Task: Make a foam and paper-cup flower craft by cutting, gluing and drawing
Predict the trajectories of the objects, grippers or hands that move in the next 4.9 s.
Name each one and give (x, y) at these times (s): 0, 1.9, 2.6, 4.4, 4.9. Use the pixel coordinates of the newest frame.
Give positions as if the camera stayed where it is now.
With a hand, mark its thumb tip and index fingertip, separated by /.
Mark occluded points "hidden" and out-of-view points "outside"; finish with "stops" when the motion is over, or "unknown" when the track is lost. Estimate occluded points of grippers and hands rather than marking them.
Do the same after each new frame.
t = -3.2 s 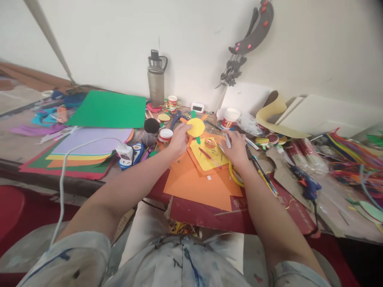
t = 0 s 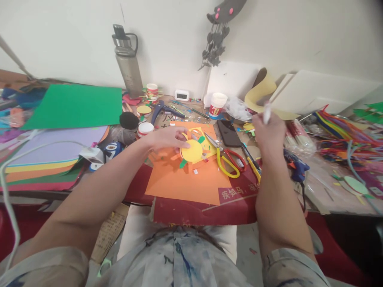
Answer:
yellow foam and paper-cup flower: (191, 151) (180, 161) stops
white marker with red end: hidden (240, 131) (242, 138) hidden (234, 147)
black smartphone: (229, 133) (215, 120) (227, 126) hidden (275, 168)
left hand: (192, 148)/(191, 140) (210, 113)/(207, 127) (235, 130)/(229, 138) unknown

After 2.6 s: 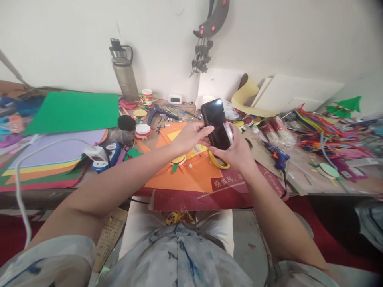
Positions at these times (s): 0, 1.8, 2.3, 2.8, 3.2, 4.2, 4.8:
grey marker: (194, 143) (194, 143) (194, 143) (194, 143) (193, 137) (195, 126) (198, 126)
white marker with red end: (229, 133) hidden (223, 141) (199, 137) (198, 140) (205, 131) (211, 130)
black smartphone: (216, 124) hidden (260, 159) stops

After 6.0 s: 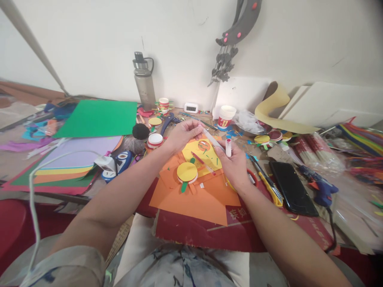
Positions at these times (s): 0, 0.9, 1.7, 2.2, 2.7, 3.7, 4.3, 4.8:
white marker with red end: (229, 147) (231, 151) (230, 154) (227, 153) (227, 153) (230, 153) (219, 151) (236, 146)
left hand: (206, 128)/(203, 129) (209, 126)/(206, 128) (214, 131)/(205, 135) (211, 125)/(208, 131) (210, 126)/(205, 133) (214, 127)/(203, 135) (211, 125)/(204, 133) (201, 121)/(200, 130)
right hand: (215, 148)/(213, 145) (215, 147)/(214, 145) (212, 151)/(209, 153) (211, 150)/(209, 151) (211, 151)/(208, 152) (211, 152)/(210, 153) (211, 150)/(210, 154) (235, 150)/(238, 150)

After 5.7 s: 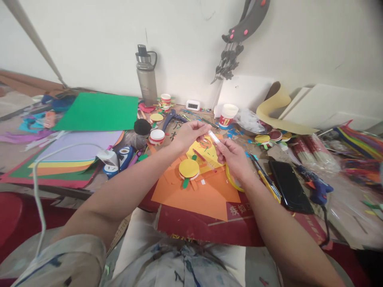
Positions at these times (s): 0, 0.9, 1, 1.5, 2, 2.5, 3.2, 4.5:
yellow foam and paper-cup flower: (189, 168) (189, 168) (189, 168) (189, 168) (189, 168) (189, 168) (190, 170) (197, 180)
white marker with red end: (215, 139) (231, 141) (231, 141) (247, 137) (243, 136) (229, 138) (229, 142) (240, 139)
left hand: (218, 125)/(206, 132) (216, 144)/(213, 148) (215, 144)/(213, 148) (208, 144)/(206, 143) (210, 142)/(209, 139) (204, 147)/(204, 146) (188, 169)/(179, 164) (193, 187)/(193, 174)
right hand: (215, 142)/(217, 148) (229, 135)/(231, 140) (231, 135)/(232, 140) (254, 126)/(253, 142) (250, 127)/(243, 139) (230, 136)/(226, 136) (226, 139)/(226, 140) (237, 134)/(239, 137)

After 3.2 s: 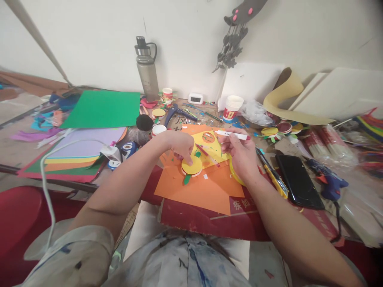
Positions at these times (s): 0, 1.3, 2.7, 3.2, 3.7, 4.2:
yellow foam and paper-cup flower: (192, 165) (199, 174) (216, 130) (216, 130) (217, 133) (219, 134)
white marker with red end: (232, 135) (244, 131) (246, 144) (246, 143) (243, 146) (243, 147)
left hand: (190, 164)/(180, 159) (195, 181)/(195, 169) (225, 134)/(216, 132) (228, 132)/(219, 138) stops
right hand: (228, 132)/(229, 133) (240, 126)/(242, 129) (231, 138)/(231, 135) (234, 138)/(233, 133) (228, 140)/(231, 135) (228, 141)/(231, 136)

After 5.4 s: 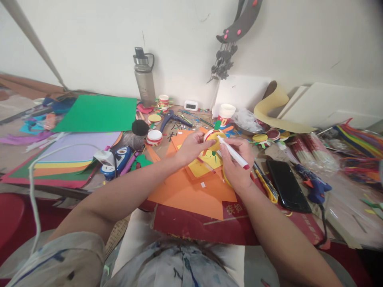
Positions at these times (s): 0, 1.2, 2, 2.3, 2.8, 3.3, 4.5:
yellow foam and paper-cup flower: (214, 140) (214, 141) (214, 139) (215, 139) (215, 137) (214, 135) (212, 132)
left hand: (219, 140)/(209, 143) (221, 141)/(208, 144) (221, 140)/(210, 142) (222, 139)/(211, 142) (220, 138)/(211, 141) (219, 136)/(211, 139) (215, 130)/(203, 135)
right hand: (220, 147)/(223, 142) (222, 145)/(225, 142) (225, 144)/(228, 142) (226, 143)/(229, 141) (227, 144)/(230, 140) (227, 143)/(231, 140) (225, 144)/(228, 142)

